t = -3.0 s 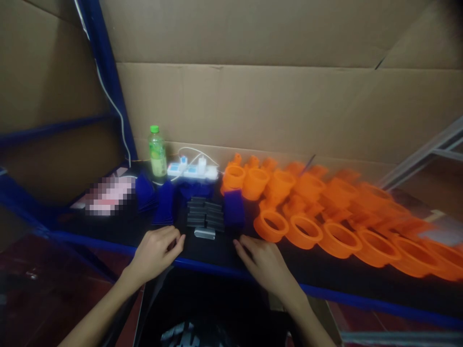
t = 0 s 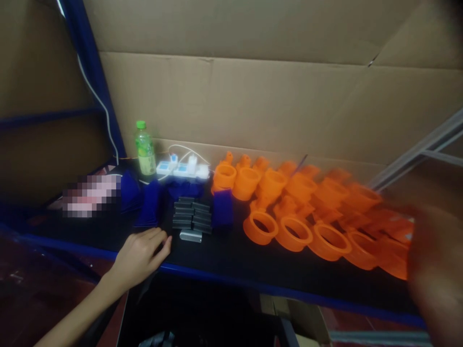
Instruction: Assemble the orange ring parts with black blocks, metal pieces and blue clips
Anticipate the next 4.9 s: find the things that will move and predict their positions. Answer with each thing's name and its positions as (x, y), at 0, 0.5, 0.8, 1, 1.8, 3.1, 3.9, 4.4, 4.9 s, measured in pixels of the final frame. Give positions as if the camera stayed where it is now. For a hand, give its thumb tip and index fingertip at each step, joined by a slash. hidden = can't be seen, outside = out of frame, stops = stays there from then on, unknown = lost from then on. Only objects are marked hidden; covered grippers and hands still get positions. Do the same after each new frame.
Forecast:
orange ring part: hidden hidden hidden hidden (156, 264) (154, 269) (154, 274) (152, 278) (153, 283)
left hand: (169, 239)/(162, 249) (169, 240)/(162, 249) (164, 237)/(172, 235) (158, 248)/(180, 213) (164, 218)/(181, 232) (171, 224)/(180, 231) (172, 230)/(181, 229) (171, 235)/(180, 231) (175, 241)/(180, 240)

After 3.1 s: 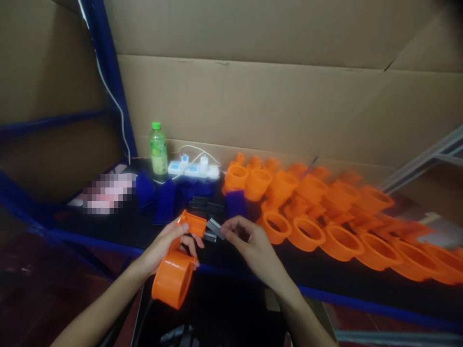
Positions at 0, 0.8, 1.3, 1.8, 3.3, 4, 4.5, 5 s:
orange ring part: (176, 265) (176, 270) (174, 273) (175, 278) (178, 273) (181, 273) (179, 278) (176, 271)
silver metal strip: (216, 228) (216, 234) (217, 238) (208, 232) (193, 218) (191, 215) (191, 219) (187, 214)
black block: hidden hidden hidden hidden (207, 208) (195, 224) (189, 225) (188, 221)
left hand: (190, 222)/(198, 230) (191, 228)/(198, 228) (190, 234)/(197, 230) (194, 239)/(197, 238) (192, 227)/(197, 225) (194, 230)/(195, 220) (192, 231)/(194, 229) (184, 215)/(195, 238)
right hand: (221, 226)/(223, 231) (221, 233)/(224, 238) (222, 233)/(224, 242) (214, 234)/(215, 239) (205, 212)/(203, 206) (206, 229)/(201, 223) (204, 230)/(193, 220) (203, 191)/(200, 186)

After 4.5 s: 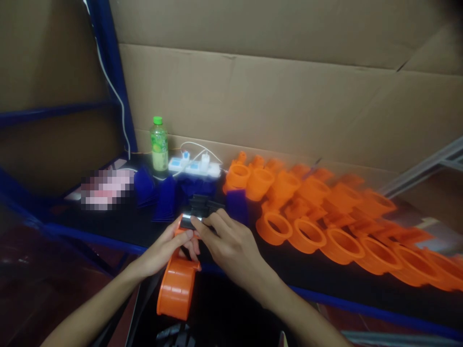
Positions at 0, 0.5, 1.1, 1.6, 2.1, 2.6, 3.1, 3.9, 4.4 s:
orange ring part: (178, 277) (175, 270) (178, 271) (179, 269) (182, 266) (182, 272) (184, 277) (181, 282) (183, 282)
silver metal strip: (191, 217) (187, 213) (187, 213) (183, 211) (179, 209) (185, 212) (191, 216) (193, 219) (192, 220)
black block: (189, 224) (189, 219) (186, 220) (183, 217) (181, 214) (185, 218) (191, 223) (191, 226) (190, 227)
blue side clip: hidden hidden (208, 182) (204, 188) (197, 217) (202, 229) (208, 228) (205, 232) (203, 234)
left hand: (192, 230)/(194, 227) (184, 213)/(195, 236) (189, 219)/(191, 222) (187, 215)/(192, 219) (185, 214)/(189, 215) (188, 218)/(192, 220) (197, 223)/(197, 223) (199, 230)/(199, 224) (199, 234)/(199, 223)
right hand: (204, 229)/(193, 218) (205, 189)/(201, 184) (211, 186)/(210, 185) (210, 187)/(205, 184) (204, 225)/(199, 216) (206, 240)/(197, 214) (209, 237)/(207, 210) (209, 241)/(202, 215) (208, 242)/(202, 214)

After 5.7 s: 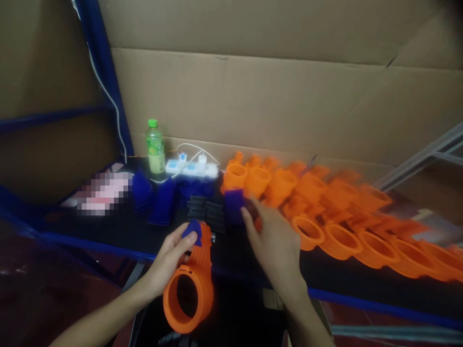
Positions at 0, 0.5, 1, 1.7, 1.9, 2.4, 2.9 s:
orange ring part: (191, 284) (187, 280) (194, 278) (195, 274) (194, 272) stops
blue side clip: (192, 231) (189, 228) (183, 224) (176, 227) stops
flat blue plate clip: (234, 202) (235, 203) (213, 240) (205, 242) stops
left hand: (198, 232)/(205, 227) (192, 226)/(200, 233) (185, 222)/(196, 213) (184, 227)/(176, 206) (185, 227)/(177, 206) (184, 229)/(177, 207) (182, 230)/(174, 208)
right hand: (244, 211)/(249, 195) (247, 198)/(253, 196) (216, 239)/(209, 224) (205, 250)/(200, 226) stops

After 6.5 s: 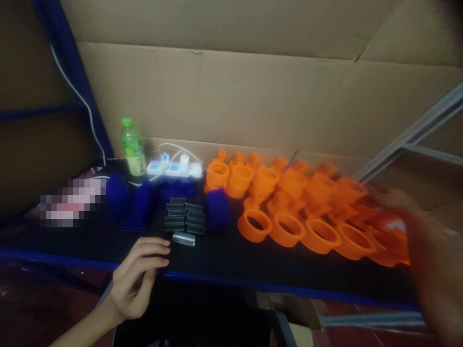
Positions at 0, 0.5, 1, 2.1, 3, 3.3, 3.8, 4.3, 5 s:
orange ring part: (350, 191) (312, 197) (280, 202) (152, 258) (152, 260) (153, 266) (158, 270) (159, 275) (163, 277)
silver metal strip: (184, 238) (184, 238) (184, 238) (184, 238) (183, 238) (196, 225) (201, 213) (198, 215) (195, 215)
left hand: (154, 264)/(167, 262) (156, 256)/(168, 259) (161, 240)/(180, 216) (146, 213)/(169, 226) (148, 214)/(168, 227) (156, 218)/(170, 225) (165, 222)/(174, 224) (167, 224)/(180, 223) (166, 227)/(180, 223)

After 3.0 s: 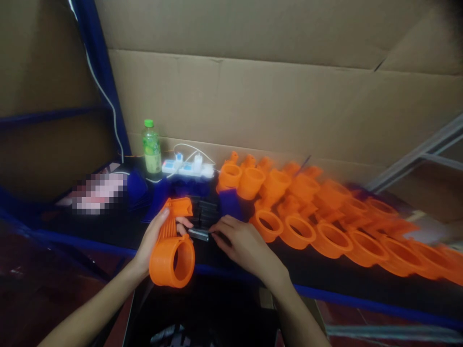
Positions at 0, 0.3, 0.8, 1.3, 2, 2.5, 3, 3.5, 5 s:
orange ring part: (173, 250) (175, 256) (178, 260) (179, 264) (183, 265) (180, 267) (180, 271) (175, 277) (178, 263)
silver metal strip: (200, 233) (214, 221) (220, 211) (217, 212) (214, 212) (212, 210) (203, 214) (203, 221) (187, 207)
left hand: (169, 208)/(187, 222) (177, 212)/(189, 220) (184, 217)/(192, 220) (187, 218)/(197, 219) (186, 222)/(197, 219) (185, 221)/(196, 223) (187, 223)/(196, 219) (188, 229)/(201, 221) (182, 216)/(188, 217)
right hand: (216, 232)/(211, 233) (229, 219)/(226, 219) (231, 210)/(232, 212) (228, 212)/(230, 213) (225, 215)/(226, 216) (224, 210)/(223, 212) (214, 216)/(214, 218) (213, 228)/(211, 225) (217, 204)/(214, 200)

